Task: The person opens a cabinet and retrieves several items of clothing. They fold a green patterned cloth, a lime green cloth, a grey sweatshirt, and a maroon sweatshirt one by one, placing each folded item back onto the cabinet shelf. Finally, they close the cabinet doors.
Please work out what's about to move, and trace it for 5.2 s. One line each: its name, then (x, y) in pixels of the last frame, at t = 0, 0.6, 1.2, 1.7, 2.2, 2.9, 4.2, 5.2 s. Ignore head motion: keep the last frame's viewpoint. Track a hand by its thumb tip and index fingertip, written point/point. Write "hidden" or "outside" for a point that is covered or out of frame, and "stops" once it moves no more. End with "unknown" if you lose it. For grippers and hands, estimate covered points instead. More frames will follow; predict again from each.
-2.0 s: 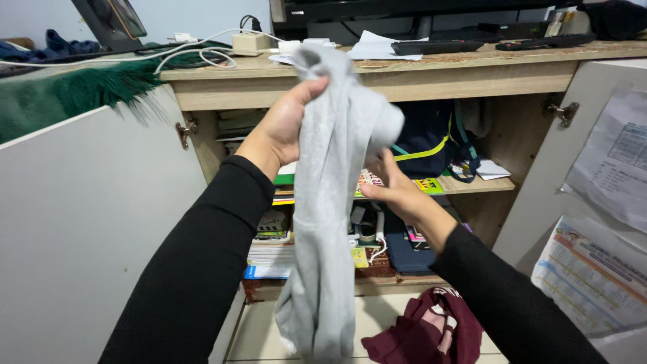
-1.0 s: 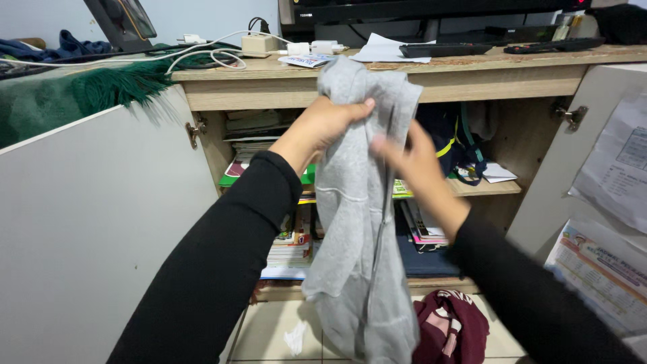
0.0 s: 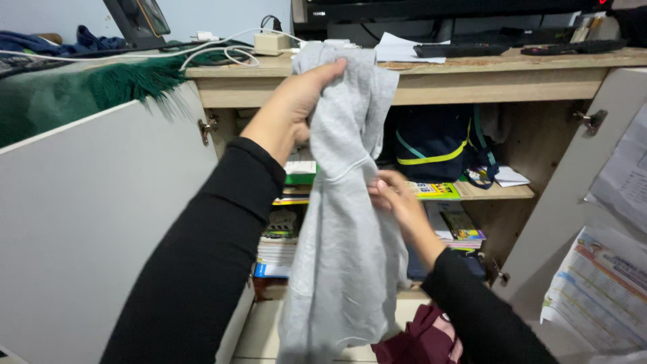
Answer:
grey sweatshirt: (344, 202) (334, 224) (370, 228) (381, 217) (383, 240) (380, 233) (309, 261) (341, 261)
left hand: (344, 62)/(357, 73) (277, 101)/(294, 106) (324, 212)/(336, 185) (336, 164)/(361, 173) (358, 224)/(384, 207) (368, 173)/(378, 168) (291, 236)/(337, 246) (281, 226)/(318, 234)
right hand: (380, 184)/(375, 176) (387, 205)/(364, 179) (409, 155)/(393, 138) (413, 128)/(388, 115) (391, 151)/(382, 167) (404, 194)/(384, 189) (351, 227)/(343, 213) (360, 257)/(359, 241)

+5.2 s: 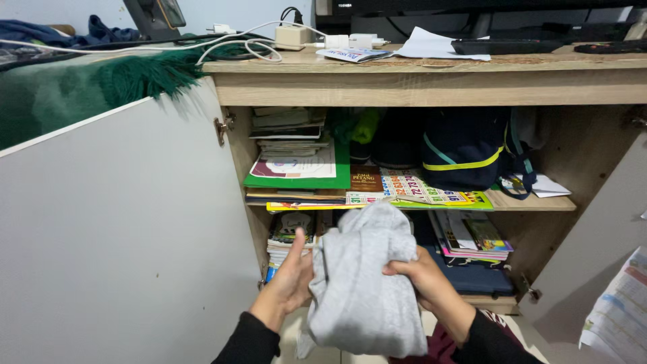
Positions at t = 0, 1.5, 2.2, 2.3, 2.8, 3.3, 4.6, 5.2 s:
grey sweatshirt: (366, 278) (362, 129) (347, 135) (346, 134) (335, 126) (363, 120) stops
maroon sweatshirt: (450, 344) hidden hidden hidden hidden hidden (462, 256) (471, 238)
left hand: (298, 237)/(339, 244) (294, 176)/(301, 174) (306, 181)/(312, 179) (305, 181)/(312, 179) (317, 179)/(324, 178) (347, 201)/(353, 201) (414, 277)/(393, 234) (361, 189)/(368, 184)
right hand: (385, 271)/(382, 252) (394, 103)/(392, 104) (350, 135)/(363, 108) (354, 125)/(365, 100) (346, 119)/(348, 100) (366, 152)/(374, 146) (497, 219)/(467, 215) (503, 161)/(491, 148)

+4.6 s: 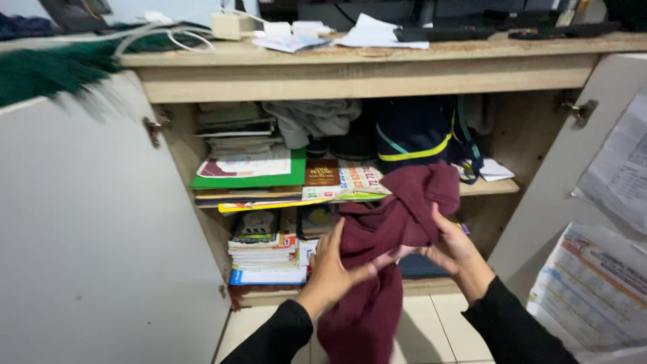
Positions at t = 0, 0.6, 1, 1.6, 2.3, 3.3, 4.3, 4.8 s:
maroon sweatshirt: (379, 248) (362, 213) (365, 205) (317, 232) (347, 207) (340, 198) (369, 263) (357, 264)
left hand: (362, 268)/(342, 228) (304, 185)/(312, 180) (270, 138)/(283, 134) (285, 120)/(297, 115) (344, 159)/(343, 136) (308, 63)/(335, 76) (306, 206)/(341, 208) (254, 223)/(329, 214)
right hand: (434, 207)/(410, 204) (431, 152)/(421, 140) (448, 147)/(426, 142) (349, 208)/(347, 183) (377, 86)/(358, 94) (357, 231)/(356, 223) (388, 220)/(363, 190) (375, 158)/(359, 167)

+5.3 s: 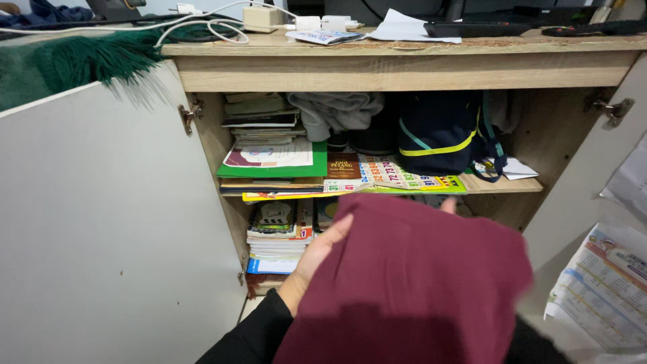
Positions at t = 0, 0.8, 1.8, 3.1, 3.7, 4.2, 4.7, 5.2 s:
maroon sweatshirt: (409, 283) (383, 271) (364, 144) (357, 140) (362, 147) stops
dark brown cap: hidden hidden hidden hidden outside outside outside (553, 293)
left hand: (351, 218)/(381, 223) (331, 215)/(315, 209) (337, 219)/(333, 193) (351, 192)/(352, 178) (470, 263)/(467, 251) (536, 296)/(535, 285) (446, 254)/(444, 251) (441, 255)/(439, 253)
right hand: (443, 215)/(410, 217) (406, 250)/(389, 252) (375, 146)/(369, 143) (355, 169)/(368, 140) (573, 323)/(569, 313) outside outside/(512, 354) (505, 355)/(503, 342)

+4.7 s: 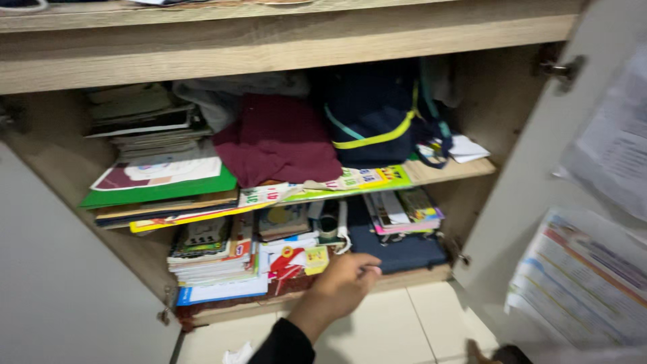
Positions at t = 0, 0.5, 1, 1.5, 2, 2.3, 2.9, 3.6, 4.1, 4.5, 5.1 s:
dark brown cap: (511, 355) (500, 289) (485, 191) (461, 93) (448, 114) (437, 115) stops
crumpled white tissue: (239, 355) (239, 355) hidden hidden hidden hidden outside (330, 342) outside outside outside
blue bag with red stripes: outside outside outside outside outside outside outside outside outside outside (377, 279)
left hand: (379, 271)/(379, 264) (377, 269)/(376, 263) (392, 260)/(391, 258) (358, 252)/(359, 251) (341, 247)/(342, 245) (304, 245)/(307, 244) (166, 262)/(178, 254) (225, 272)/(232, 268) (318, 282)/(321, 278) (338, 279)/(341, 278) (341, 274)/(315, 242)
right hand: (467, 358)/(468, 344) (461, 348)/(459, 333) (540, 253)/(548, 229) (478, 130)/(470, 106) (458, 161)/(466, 135) (416, 150)/(416, 135) outside/(232, 353) (326, 342)/(325, 320) outside/(451, 358) outside (454, 244)/(439, 230)

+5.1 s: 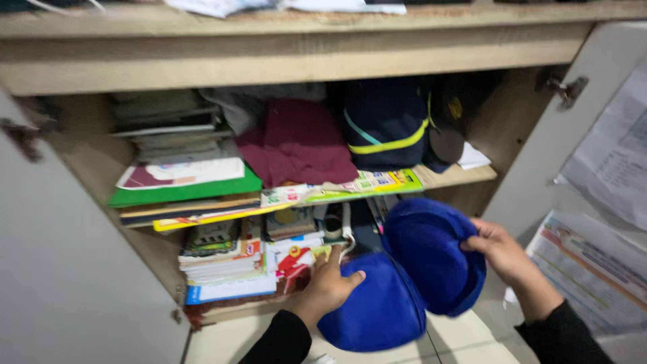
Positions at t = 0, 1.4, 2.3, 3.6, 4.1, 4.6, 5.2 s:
blue bag with red stripes: (409, 278) (308, 207) outside outside stops
white sheet of paper: (349, 5) (349, 5) (349, 5) outside outside (238, 119) (279, 326)
left hand: (363, 274)/(336, 244) (276, 226)/(201, 161) outside (177, 174)/(196, 168) (211, 174)/(231, 168) (184, 175)/(227, 154) (242, 302)/(247, 290)
right hand: (467, 248)/(453, 235) (376, 142)/(369, 129) outside (324, 3)/(309, 9) outside (307, 211)/(263, 194) (308, 295)/(316, 299)

